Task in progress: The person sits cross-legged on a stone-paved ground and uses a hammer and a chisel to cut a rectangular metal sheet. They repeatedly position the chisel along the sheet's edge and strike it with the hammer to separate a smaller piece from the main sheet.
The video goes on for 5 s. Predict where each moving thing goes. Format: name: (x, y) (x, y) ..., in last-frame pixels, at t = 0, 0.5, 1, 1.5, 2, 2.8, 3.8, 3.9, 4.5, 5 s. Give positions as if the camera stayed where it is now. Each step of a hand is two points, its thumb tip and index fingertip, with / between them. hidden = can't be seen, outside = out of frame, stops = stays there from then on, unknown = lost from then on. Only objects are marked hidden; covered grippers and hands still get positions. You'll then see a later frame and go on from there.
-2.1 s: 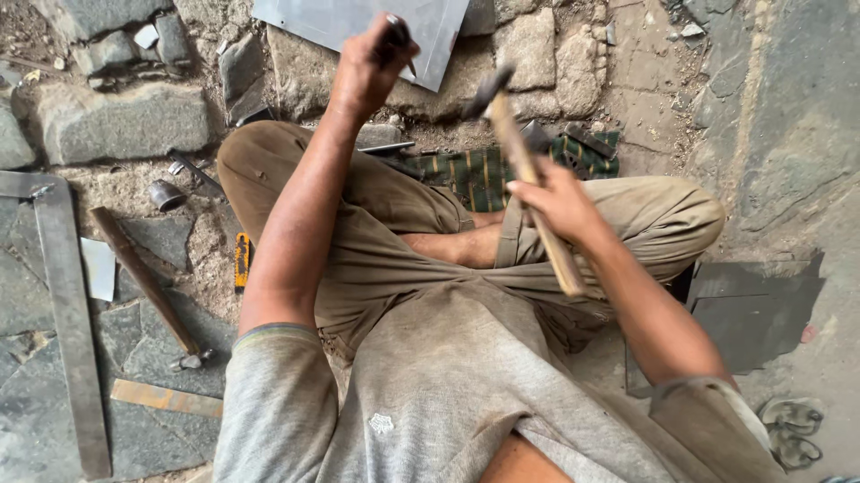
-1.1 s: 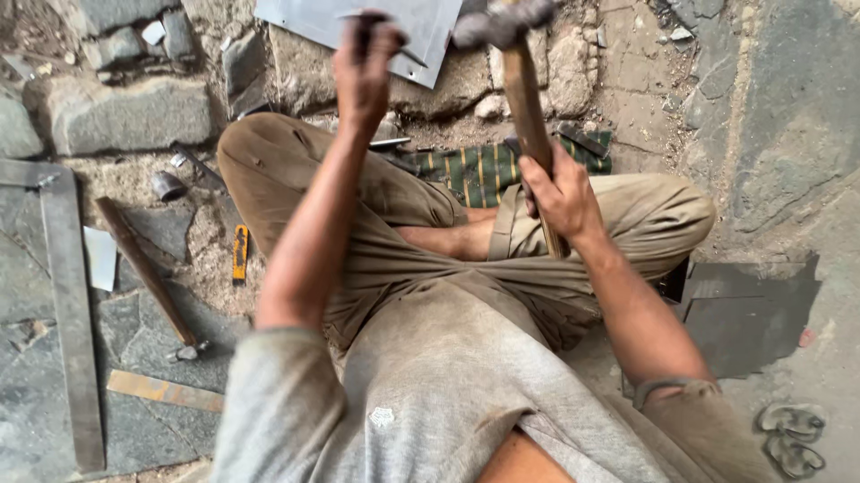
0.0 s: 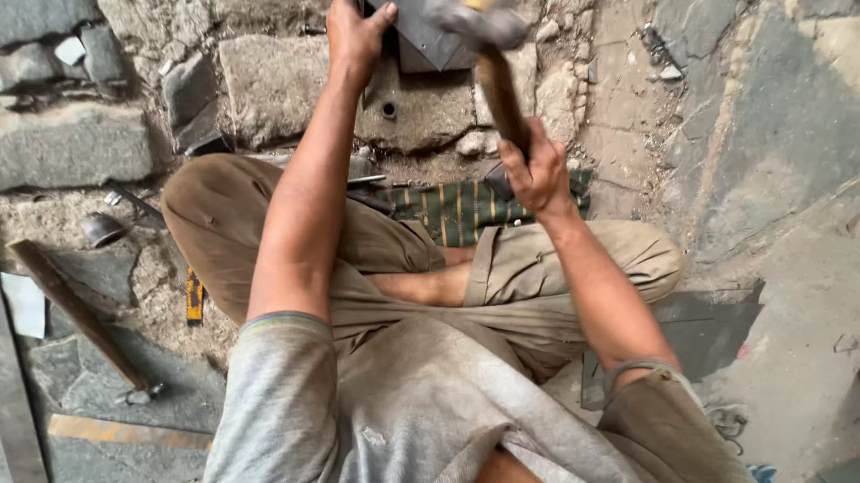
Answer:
ball-peen hammer with wooden handle: (500, 87) (479, 90) (508, 62) (497, 64) (537, 162) (563, 250) (560, 220) (561, 221) (583, 203) (643, 154)
notched metal sheet with punched holes: (427, 34) (426, 13) (390, 25) (394, 23) (409, 40) (383, 44) stops
thin steel punch: (360, 11) (363, 1) outside outside hidden hidden hidden hidden hidden hidden
thick dark steel chisel: (370, 201) (370, 201) (370, 201) (370, 201) (370, 201) (370, 201) (449, 239) (455, 240) (442, 43) (457, 49)
left hand: (397, 14)/outside (387, 19)/(365, 8) (343, 13)/outside (343, 13)/outside (349, 31)/(342, 10) (396, 220)/(389, 219) (426, 232)/(424, 228) (432, 230)/(429, 225) (444, 37)/(415, 18) (458, 50)/(439, 36)
right hand: (503, 144)/(506, 140) (491, 140)/(502, 145) (506, 111)/(512, 120) (494, 117)/(505, 128) (523, 174)/(511, 194) (525, 218)/(505, 231) (510, 215)/(498, 222) (509, 215)/(497, 222) (528, 233)/(524, 222) (560, 206)/(566, 190)

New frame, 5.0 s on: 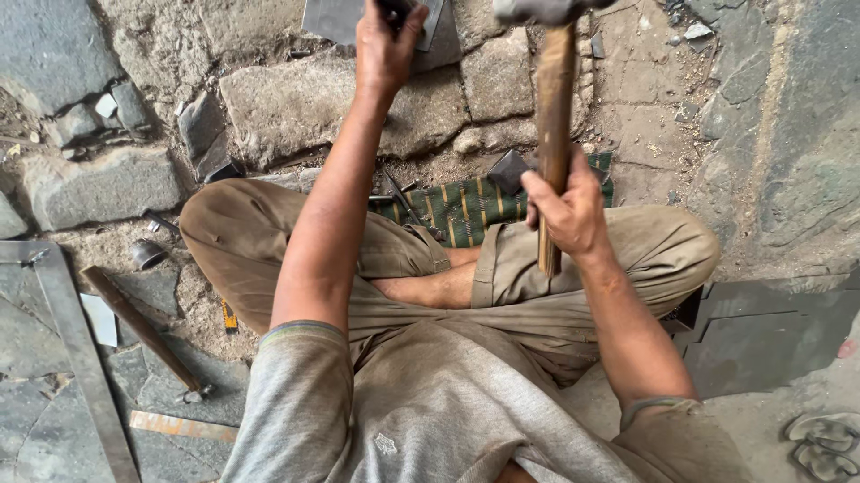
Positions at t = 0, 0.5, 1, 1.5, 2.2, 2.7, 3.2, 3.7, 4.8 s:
ball-peen hammer with wooden handle: (554, 114) (540, 99) (551, 191) (513, 174) (513, 174) (513, 174) (513, 174) (513, 174) (489, 131)
notched metal sheet with punched holes: (339, 19) (339, 19) (339, 19) outside (389, 48) (373, 71) (393, 81) (391, 90) (391, 90)
thin steel punch: hidden hidden hidden hidden (421, 184) (301, 82) (357, 80) (364, 86) (386, 79)
thick dark steel chisel: (395, 9) (384, 11) (340, 75) (319, 177) (287, 169) stops
left hand: (420, 8)/outside (414, 7)/outside (363, 94)/(351, 79) (386, 196)/(383, 196) (434, 205)/(435, 195) (309, 91)/(307, 74) (351, 70)/(343, 59) (360, 69)/(356, 64) (390, 92)/(381, 79)
right hand: (533, 176)/(542, 155) (527, 135)/(525, 136) (539, 196)/(539, 199) (449, 56)/(448, 60) (432, 51)/(432, 58) (417, 78)/(418, 85) (413, 80)/(413, 85) (532, 158)/(563, 139) (486, 179)/(500, 155)

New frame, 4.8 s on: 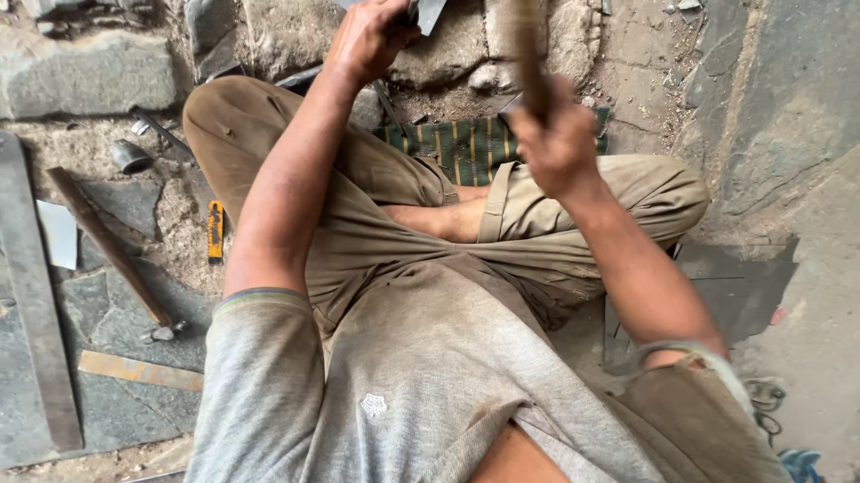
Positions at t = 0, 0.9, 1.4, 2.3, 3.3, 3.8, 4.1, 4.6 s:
ball-peen hammer with wooden handle: (528, 56) (528, 56) (497, 10) (505, 143) (506, 145) (538, 136) (533, 140) (722, 122)
notched metal sheet with punched holes: (427, 11) outside outside (411, 3) (415, 8) (408, 3) stops
thin steel punch: (407, 13) outside outside (351, 42) (345, 45) (354, 14) (352, 12) (424, 20)
left hand: (409, 29)/(403, 12) outside outside (377, 42)/(376, 48) (362, 51)/(364, 54) (353, 6)/outside (352, 7)/outside (431, 29)/(421, 20)
right hand: (524, 102)/(532, 87) (530, 110)/(525, 117) (510, 54)/(520, 57) (509, 129)/(495, 156) (510, 129)/(494, 155) (542, 154)/(527, 175) (534, 154)/(522, 175) (684, 168)/(646, 147)

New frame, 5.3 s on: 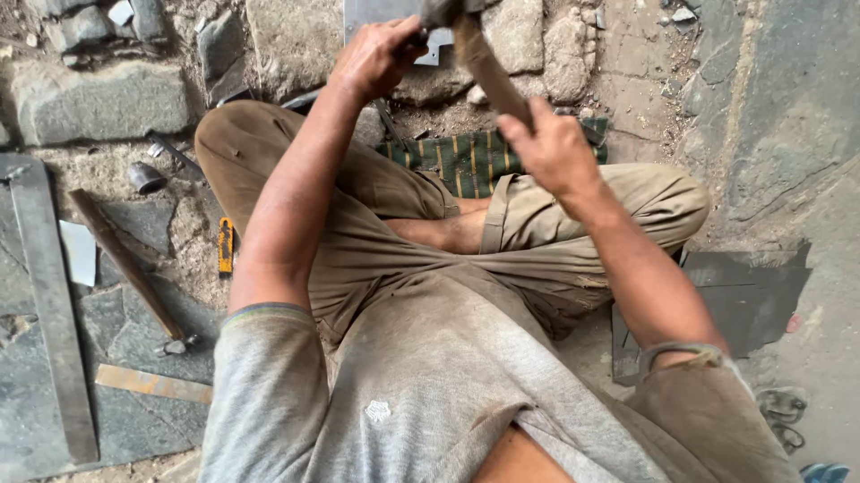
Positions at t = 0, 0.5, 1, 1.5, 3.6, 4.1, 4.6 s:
ball-peen hammer with wooden handle: (490, 76) (530, 116) (806, 95) (541, 43) (528, 200) stops
notched metal sheet with punched holes: (383, 13) (414, 5) outside outside (709, 42) stops
notched metal sheet with yellowish stain: (747, 317) (747, 317) (747, 317) (747, 317) (677, 342) (589, 194) outside
thin steel punch: (419, 36) (349, 17) outside outside (483, 57) (633, 82) outside
left hand: (420, 40)/(412, 33) (374, 30)/(360, 19) outside outside (496, 86)/(487, 73) (638, 113)/(657, 39) outside
right hand: (509, 126)/(520, 137) (536, 139)/(526, 157) (649, 150)/(646, 100) (523, 75)/(530, 75) (678, 347)/(673, 363) unknown

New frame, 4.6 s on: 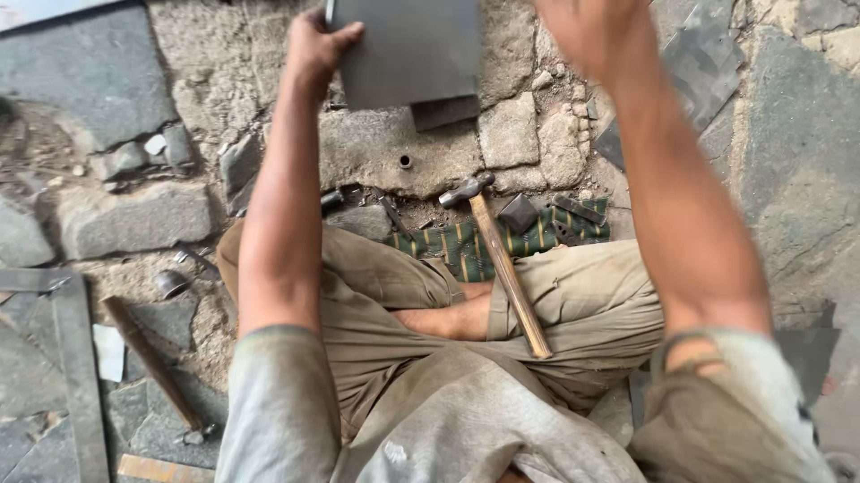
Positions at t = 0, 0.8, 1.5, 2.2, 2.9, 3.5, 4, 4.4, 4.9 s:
ball-peen hammer with wooden handle: (501, 260) (604, 179) (591, 154) (494, 68) (515, 80) (541, 177) (539, 177) (534, 180) (602, 62)
notched metal sheet with yellowish stain: (407, 48) (360, 49) (360, 49) (360, 49) (360, 49) (328, 37) (336, 30) (327, 46) (325, 37)
thin steel punch: (328, 13) (411, 175) hidden hidden hidden hidden hidden hidden hidden
small dark metal block: (519, 213) (519, 213) (478, 126) (433, 52) (442, 54) (356, 130) (436, 48) (404, 88) (423, 39)
left hand: (360, 26)/(349, 16) (416, 172)/(412, 166) (471, 151)/(467, 112) (435, 77)/(425, 22) (446, 83)/(438, 31) (361, 155)/(359, 105) (443, 81)/(417, 30) (418, 116)/(402, 73) (427, 68)/(412, 15)

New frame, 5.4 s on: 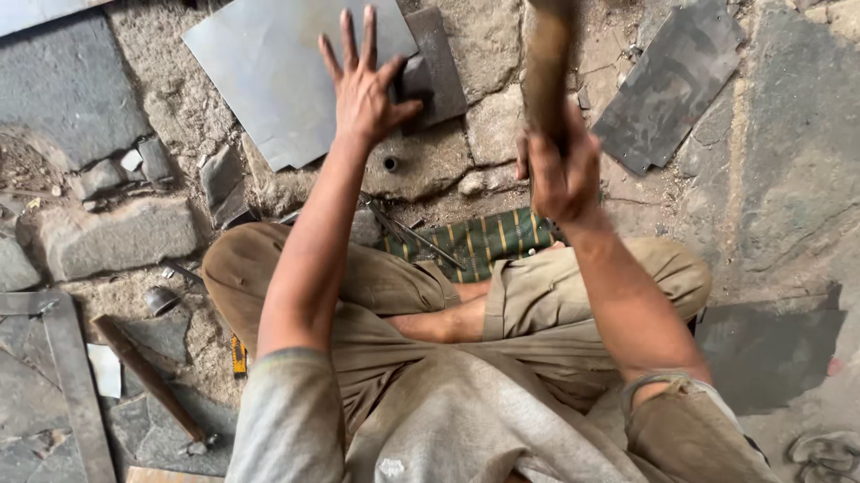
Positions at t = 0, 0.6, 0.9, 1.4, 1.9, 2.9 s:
ball-peen hammer with wooden handle: (547, 74) (546, 233) (525, 259) (524, 264) (524, 264) (519, 258)
notched metal sheet with yellowish stain: (293, 70) (293, 70) (311, 69) (258, 32) (282, 48) (307, 102)
small dark metal block: (411, 81) (453, 150) stops
rectangular steel anvil block: (435, 70) (435, 70) (435, 70) (414, 54) (362, 118) (362, 118)
small hollow steel cylinder: (391, 164) (391, 164) (391, 164) (391, 164) (364, 157) hidden
left hand: (413, 103)/(403, 59) (320, 106)/(288, 91) (261, 98)/(248, 103) (272, 45)/(274, 43) (311, 63)/(301, 64) (328, 101)/(281, 125)
right hand: (532, 139)/(520, 132) (546, 219)/(537, 245) (500, 211)/(525, 182) (407, 102)/(446, 44) (379, 154)/(368, 128) (496, 228)/(511, 203)

